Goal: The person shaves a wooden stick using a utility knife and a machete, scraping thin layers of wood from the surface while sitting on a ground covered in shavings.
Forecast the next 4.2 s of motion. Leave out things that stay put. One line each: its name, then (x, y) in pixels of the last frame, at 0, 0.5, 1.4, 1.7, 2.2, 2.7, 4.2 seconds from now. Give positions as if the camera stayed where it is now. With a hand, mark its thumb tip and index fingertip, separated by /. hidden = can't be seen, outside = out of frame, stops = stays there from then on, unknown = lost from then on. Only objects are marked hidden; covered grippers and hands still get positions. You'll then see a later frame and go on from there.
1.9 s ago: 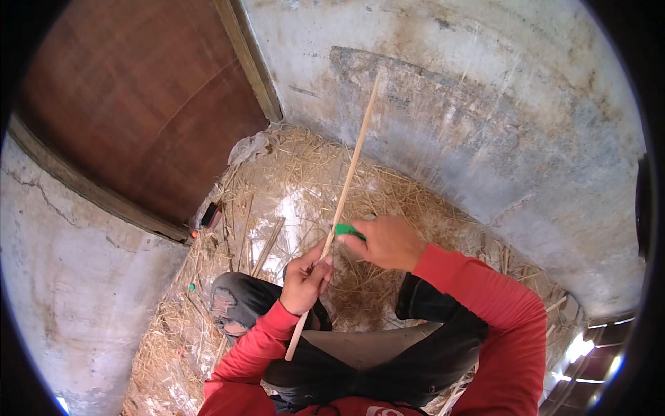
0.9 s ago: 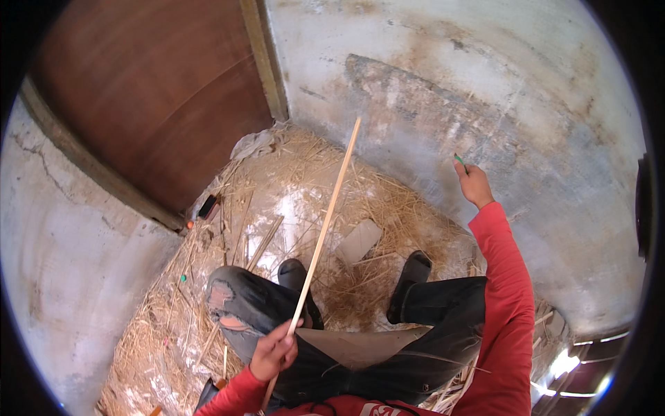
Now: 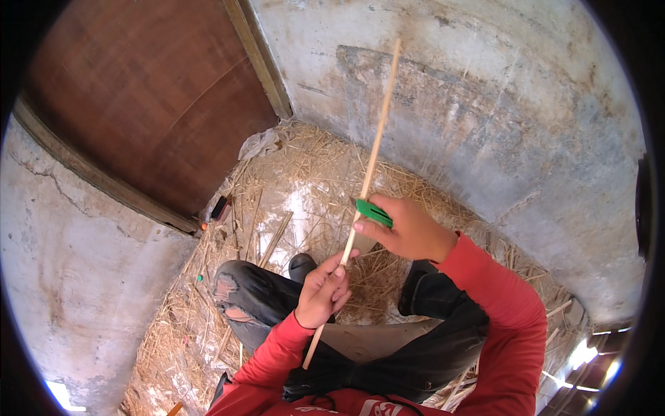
long thin wooden stick: (362, 205) (346, 221) (320, 250) (334, 212) (342, 222) (347, 224) (346, 215)
green utility knife: (376, 214) (361, 232) (469, 144) (393, 186) (357, 224) (459, 149) (357, 236)
left hand: (340, 267)/(354, 250) (333, 261)/(345, 245) (297, 326)/(307, 309) (322, 281)/(328, 260) (330, 274)/(340, 257) (327, 308)/(335, 285) (334, 270)/(341, 262)
right hand: (360, 225)/(368, 219) (355, 240)/(374, 241) (463, 140)/(464, 154) (384, 191)/(391, 195) (357, 228)/(368, 226) (444, 149)/(440, 161) (351, 243)/(372, 242)

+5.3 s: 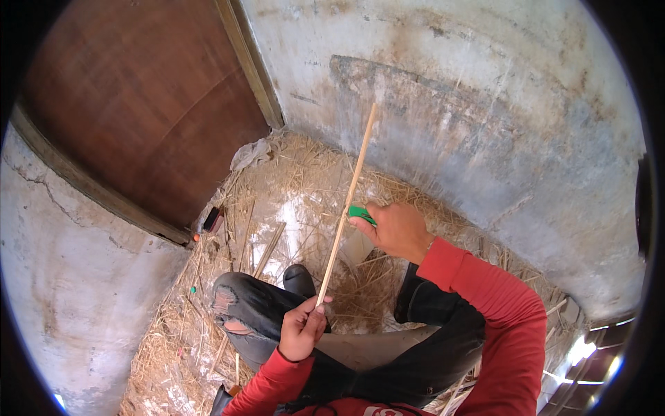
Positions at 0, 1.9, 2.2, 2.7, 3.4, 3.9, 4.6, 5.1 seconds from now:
long thin wooden stick: (337, 243) (353, 245) (368, 245) (355, 223) (346, 231) (339, 229) (337, 230) (350, 232)
green utility knife: (364, 215) (433, 157) (396, 192) (380, 217) (360, 247) (349, 238) (360, 207) (376, 211)
left hand: (322, 308)/(332, 300) (327, 324)/(340, 313) (347, 324)/(359, 313) (348, 248)/(362, 241) (355, 250)/(353, 257) (347, 241)/(339, 258) (337, 235)/(346, 256) (351, 250)/(354, 244)
right hand: (355, 222)/(377, 220) (401, 167)/(407, 177) (374, 206)/(381, 212) (377, 232)/(382, 220) (368, 261)/(380, 250) (366, 249)/(372, 245) (357, 220)/(367, 214) (356, 228)/(363, 225)

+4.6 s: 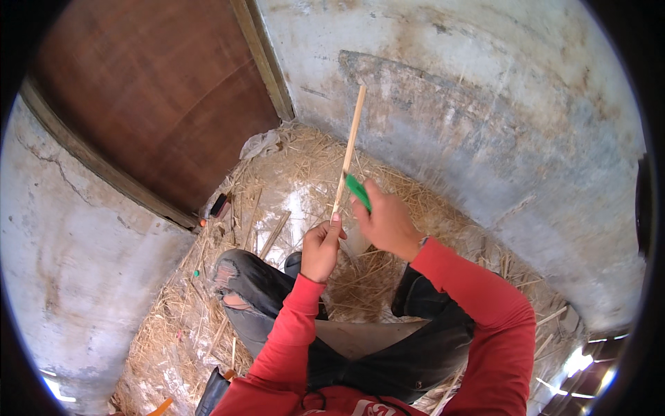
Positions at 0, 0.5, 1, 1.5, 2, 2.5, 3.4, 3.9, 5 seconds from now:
long thin wooden stick: (336, 213) (347, 214) (357, 211) (343, 202) (335, 215) (325, 207) (329, 209) (323, 199) (342, 220)
green utility knife: (359, 191) (373, 194) (400, 178) (369, 194) (363, 193) (357, 183) (353, 187) (350, 191) (410, 148)
left hand: (335, 217)/(343, 239) (347, 232)/(351, 227) (350, 227)/(370, 227) (343, 202)/(354, 194) (339, 212)/(347, 202) (324, 207)/(339, 199) (331, 213)/(339, 201) (316, 205)/(334, 198) (341, 225)/(353, 218)
right hand: (355, 203)/(365, 198) (352, 210)/(360, 207) (383, 175)/(383, 188) (363, 200)/(375, 204) (357, 200)/(373, 200) (348, 189)/(369, 185) (347, 193)/(367, 191) (343, 195)/(352, 199) (385, 148)/(394, 158)

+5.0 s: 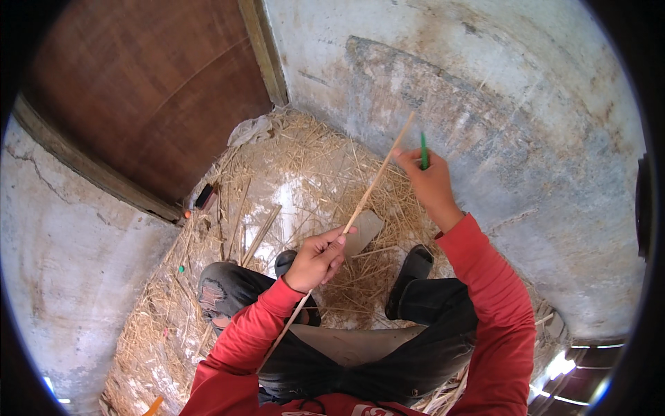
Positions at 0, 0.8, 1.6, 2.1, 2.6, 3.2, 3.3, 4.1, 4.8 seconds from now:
long thin wooden stick: (344, 233) (346, 242) (324, 197) (342, 177) (351, 176) (326, 176) (335, 176) (327, 171) (335, 173)
green utility knife: (424, 157) (441, 176) hidden hidden hidden hidden hidden hidden hidden
dark-bladed machete: hidden hidden hidden hidden hidden (542, 307) (589, 297) (392, 204) (438, 196)
left hand: (343, 240)/(355, 230) (278, 298)/(294, 269) (340, 204)/(337, 204) (354, 190)/(350, 188) (364, 189)/(358, 187) (343, 190)/(339, 187) (345, 190)/(341, 188) (338, 186)/(335, 184) (346, 187)/(343, 184)
right hand: (397, 155)/(404, 166) (425, 158)/(418, 175) (458, 310)/(463, 310) (435, 357)/(449, 360) (434, 350)/(446, 349) (526, 346)/(533, 343) (555, 341)/(560, 339) (382, 262)/(401, 237) (416, 260)/(440, 238)

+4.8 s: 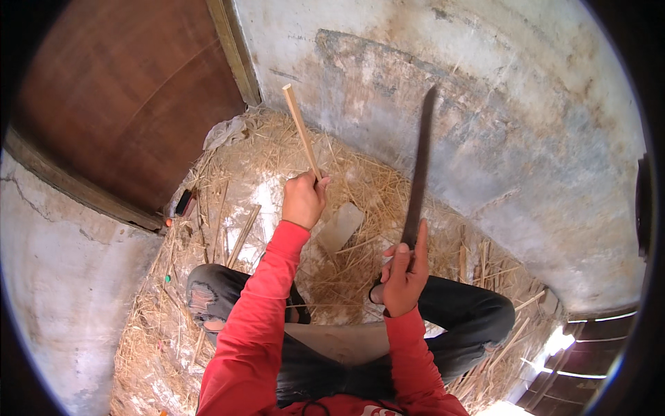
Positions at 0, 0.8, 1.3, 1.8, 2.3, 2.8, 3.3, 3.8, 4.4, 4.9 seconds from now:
dark-bladed machete: (419, 182) (357, 239) (404, 199) (435, 193) (422, 187) (394, 201) (353, 230) (366, 245) (365, 225) (348, 242)
right hand: (402, 247)/(424, 223) (350, 282)/(365, 263) (366, 272)/(380, 250) (401, 262)/(420, 239) (395, 258)/(414, 233) (380, 258)/(394, 237) (347, 271)/(357, 253) (357, 275)/(366, 263) (357, 264)/(368, 247) (344, 278)/(355, 261)

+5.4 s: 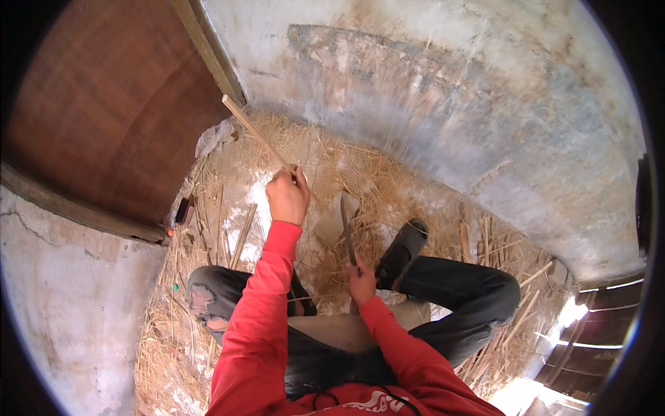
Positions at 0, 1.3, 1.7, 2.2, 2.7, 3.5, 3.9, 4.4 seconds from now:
long thin wooden stick: (285, 164) (297, 162) (297, 165) (298, 161) (290, 162) (293, 165) (291, 165) (285, 167)
dark-bladed machete: (349, 239) (403, 180) (362, 211) (358, 225) (355, 243) (358, 201) (351, 203) (354, 213)
left hand: (299, 168)/(294, 169) (310, 175)/(310, 173) (310, 173)/(309, 171) (314, 172)/(309, 171) (305, 168)/(301, 168) (306, 174)/(303, 173) (305, 172)/(302, 172) (300, 172)/(295, 171)
right hand: (349, 265)/(356, 249) (369, 251)/(385, 228) (362, 250)/(370, 235) (359, 257)/(365, 243) (353, 265)/(359, 252) (352, 255)/(362, 238) (349, 251)/(356, 234) (353, 254)/(362, 236)

